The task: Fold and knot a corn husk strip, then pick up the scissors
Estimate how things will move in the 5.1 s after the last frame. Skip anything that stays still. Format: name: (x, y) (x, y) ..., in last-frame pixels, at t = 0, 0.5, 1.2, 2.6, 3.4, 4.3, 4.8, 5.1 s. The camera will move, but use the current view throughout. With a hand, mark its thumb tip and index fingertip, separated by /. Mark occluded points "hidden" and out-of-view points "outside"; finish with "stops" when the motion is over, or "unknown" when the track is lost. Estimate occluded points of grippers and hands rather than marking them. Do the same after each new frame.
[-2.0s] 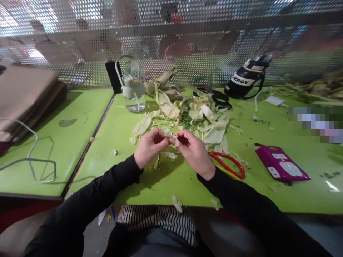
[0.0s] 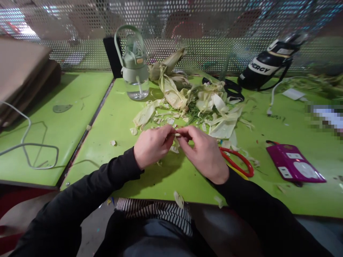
small pale corn husk strip: (176, 133) (175, 133) (182, 133) (181, 132) (178, 131) (177, 130) (176, 133) (170, 123)
left hand: (172, 133)/(172, 134) (174, 136)/(173, 137) (184, 130)/(175, 135) (185, 131)/(179, 135) (179, 133)/(180, 129) (178, 130)/(177, 133) (172, 133)/(173, 134) (170, 121)/(167, 123)
right hand: (180, 135)/(177, 134) (177, 135)/(179, 136) (181, 134)/(184, 133) (183, 134)/(184, 133) (182, 134)/(184, 132) (175, 138)/(178, 134) (177, 140)/(179, 141) (193, 123)/(192, 124)

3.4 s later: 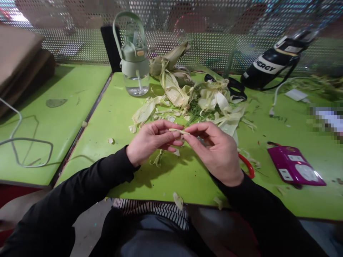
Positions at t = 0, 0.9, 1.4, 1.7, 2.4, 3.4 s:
small pale corn husk strip: (180, 131) (179, 130) (177, 133) (171, 122) (170, 114) (176, 121)
scissors with red and yellow handles: (242, 161) (242, 161) (242, 161) (242, 161) (234, 142) (212, 150)
left hand: (180, 133)/(182, 129) (180, 130)/(178, 133) (173, 132)/(173, 134) (171, 120)/(168, 122) (168, 110)/(165, 111) (171, 118)/(167, 120)
right hand: (183, 134)/(186, 132) (176, 138)/(179, 134) (178, 141)/(179, 141) (196, 124)/(194, 123) (236, 150)/(239, 147) (229, 160)/(223, 154)

